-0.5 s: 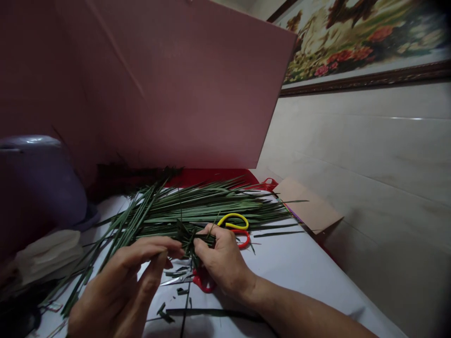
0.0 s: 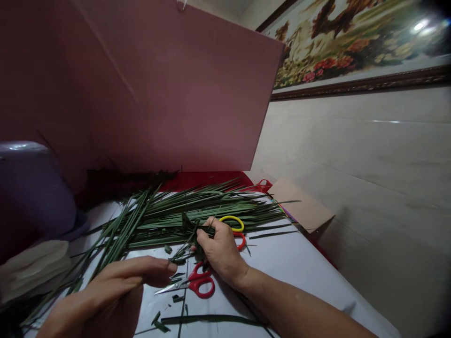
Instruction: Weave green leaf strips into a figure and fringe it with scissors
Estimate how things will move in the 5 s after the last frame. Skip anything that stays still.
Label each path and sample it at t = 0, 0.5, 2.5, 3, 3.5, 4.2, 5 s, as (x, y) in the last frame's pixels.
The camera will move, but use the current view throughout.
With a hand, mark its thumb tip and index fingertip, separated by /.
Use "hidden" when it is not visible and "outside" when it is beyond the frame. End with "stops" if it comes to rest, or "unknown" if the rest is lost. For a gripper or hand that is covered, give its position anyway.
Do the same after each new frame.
woven green leaf figure: (194, 232) (189, 235) (178, 260) (176, 258) (185, 244) (177, 252) (179, 248)
right hand: (199, 230)/(201, 234) (199, 235)/(192, 232) (199, 273)/(186, 255) (191, 269)/(182, 256) (191, 247)/(193, 262) (182, 249)/(183, 266) (182, 251)/(188, 260)

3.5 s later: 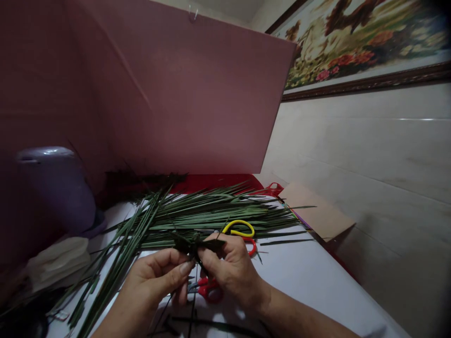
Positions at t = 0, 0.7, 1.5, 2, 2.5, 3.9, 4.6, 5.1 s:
woven green leaf figure: (195, 247) (188, 254) (189, 250) (187, 257) (186, 258) (188, 256) (186, 252) (185, 258)
left hand: (196, 262)/(191, 282) (195, 265)/(192, 287) (182, 249)/(170, 248) (186, 256)/(186, 261) (188, 258)/(189, 255) (191, 261)/(185, 254) (188, 257)/(182, 247) (187, 254)/(181, 249)
right hand: (202, 250)/(203, 266) (192, 252)/(193, 269) (193, 253)/(198, 263) (187, 272)/(193, 276) (188, 273)/(194, 279) (193, 267)/(193, 261) (200, 258)/(199, 239) (199, 263)/(183, 270)

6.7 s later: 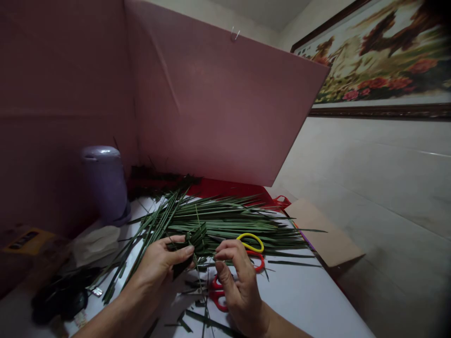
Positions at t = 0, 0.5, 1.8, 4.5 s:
woven green leaf figure: (194, 243) (188, 238) (190, 240) (184, 186)
left hand: (195, 247)/(185, 238) (192, 241)/(181, 233) (190, 246)/(181, 239) (177, 222)/(173, 219)
right hand: (222, 264)/(216, 262) (202, 254)/(205, 261) (187, 255)/(183, 255) (196, 187)/(199, 192)

